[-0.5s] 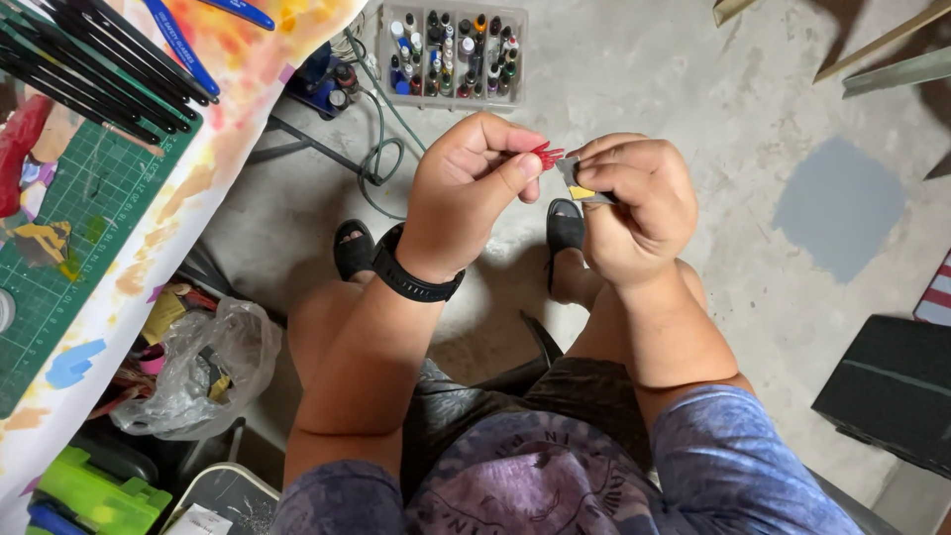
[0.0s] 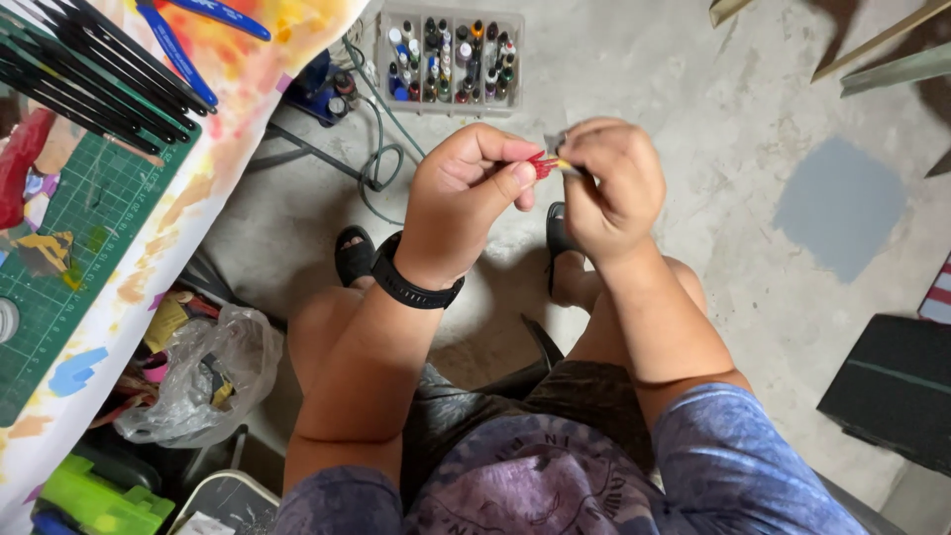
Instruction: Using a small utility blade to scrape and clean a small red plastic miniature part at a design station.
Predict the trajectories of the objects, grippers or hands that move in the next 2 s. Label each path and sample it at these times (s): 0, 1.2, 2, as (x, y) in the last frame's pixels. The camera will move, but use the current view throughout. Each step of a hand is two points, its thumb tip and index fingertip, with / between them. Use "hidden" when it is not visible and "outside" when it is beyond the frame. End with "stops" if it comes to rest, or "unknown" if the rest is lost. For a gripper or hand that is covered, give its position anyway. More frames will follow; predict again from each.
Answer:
small red plastic miniature part: (539, 165) (548, 166) (506, 142)
small gray and yellow scraping tool: (560, 155) (578, 183) (586, 122)
left hand: (527, 167)/(533, 152) (539, 168)/(542, 157) (501, 143)/(508, 131)
right hand: (564, 146)/(562, 154) (576, 169)/(582, 183) (590, 122)/(602, 117)

